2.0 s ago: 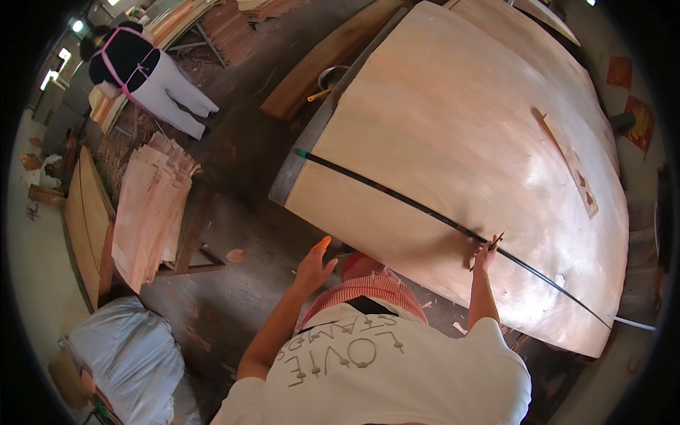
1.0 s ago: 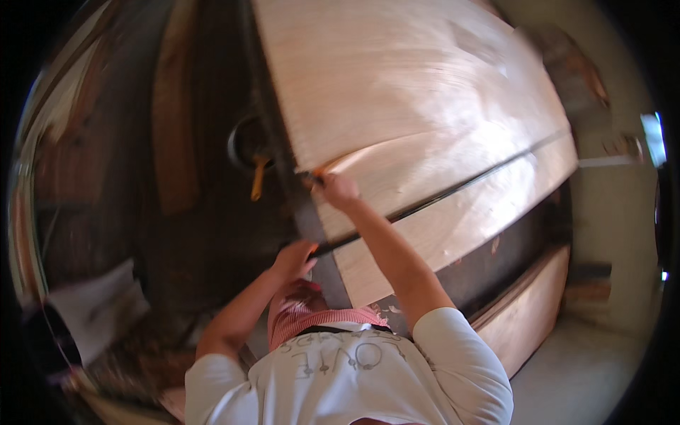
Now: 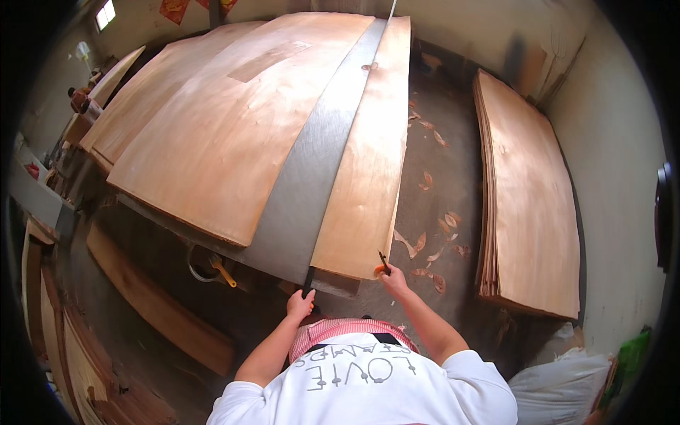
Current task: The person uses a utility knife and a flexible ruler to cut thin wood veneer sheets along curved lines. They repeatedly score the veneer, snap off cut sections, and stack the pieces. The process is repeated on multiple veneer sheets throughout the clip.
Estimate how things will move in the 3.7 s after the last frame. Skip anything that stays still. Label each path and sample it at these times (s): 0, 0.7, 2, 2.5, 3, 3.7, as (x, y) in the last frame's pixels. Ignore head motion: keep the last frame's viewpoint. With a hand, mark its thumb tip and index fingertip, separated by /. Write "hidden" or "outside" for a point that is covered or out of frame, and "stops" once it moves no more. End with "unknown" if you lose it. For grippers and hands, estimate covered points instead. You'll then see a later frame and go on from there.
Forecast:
large thin wood veneer sheet: (372, 159) (392, 147) (492, 192) (527, 213) (552, 229) (551, 226)
long black flexible ruler rod with green end: (339, 170) (366, 304) (547, 331) (573, 332) (586, 341) (590, 331)
small dark utility knife: (385, 263) (380, 268) (550, 312) (579, 313) (592, 316) (593, 310)
left hand: (315, 292)/(310, 300) (342, 323)/(345, 318) (434, 279)/(424, 289) (473, 275)/(476, 281) (520, 285)/(518, 285) (539, 295)/(540, 298)
right hand: (381, 273)/(378, 270) (366, 275)/(374, 272) (552, 306)/(550, 307) (575, 309)/(574, 309) (589, 314)/(589, 316) (591, 311)/(590, 310)

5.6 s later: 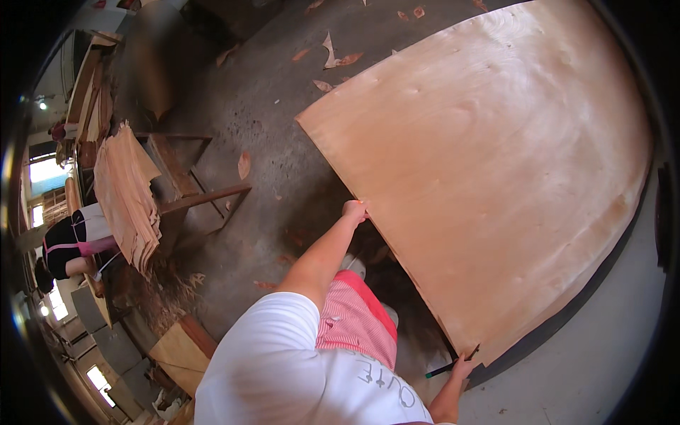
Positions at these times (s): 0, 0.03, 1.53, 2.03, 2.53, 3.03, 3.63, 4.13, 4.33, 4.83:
large thin wood veneer sheet: (494, 175) (494, 176) (490, 198) (448, 219) (454, 213) (488, 208) (546, 145) stops
long black flexible ruler rod with green end: (442, 370) (443, 370) (436, 363) (428, 357) (439, 363) (501, 360) (559, 276) (552, 188) (541, 137) (501, 17)
small dark utility knife: (472, 353) (472, 352) (467, 348) (457, 341) (436, 367) (407, 408) (408, 358) (396, 327) (393, 304) (363, 157)
left hand: (367, 201)/(365, 206) (368, 201)/(365, 206) (349, 187)/(344, 186) (374, 215)/(373, 212) (366, 202)/(367, 201) (363, 221)/(360, 227) (356, 222)/(353, 215) (279, 200)/(279, 194) (275, 173)/(275, 168) (202, 86)/(203, 85)
right hand: (463, 352)/(467, 356) (464, 352)/(468, 356) (458, 346)/(465, 350) (451, 341)/(455, 347) (435, 359)/(432, 363) (410, 402)/(406, 406) (405, 350)/(403, 352) (383, 317)/(377, 318) (384, 294)/(376, 296) (351, 145)/(345, 158)

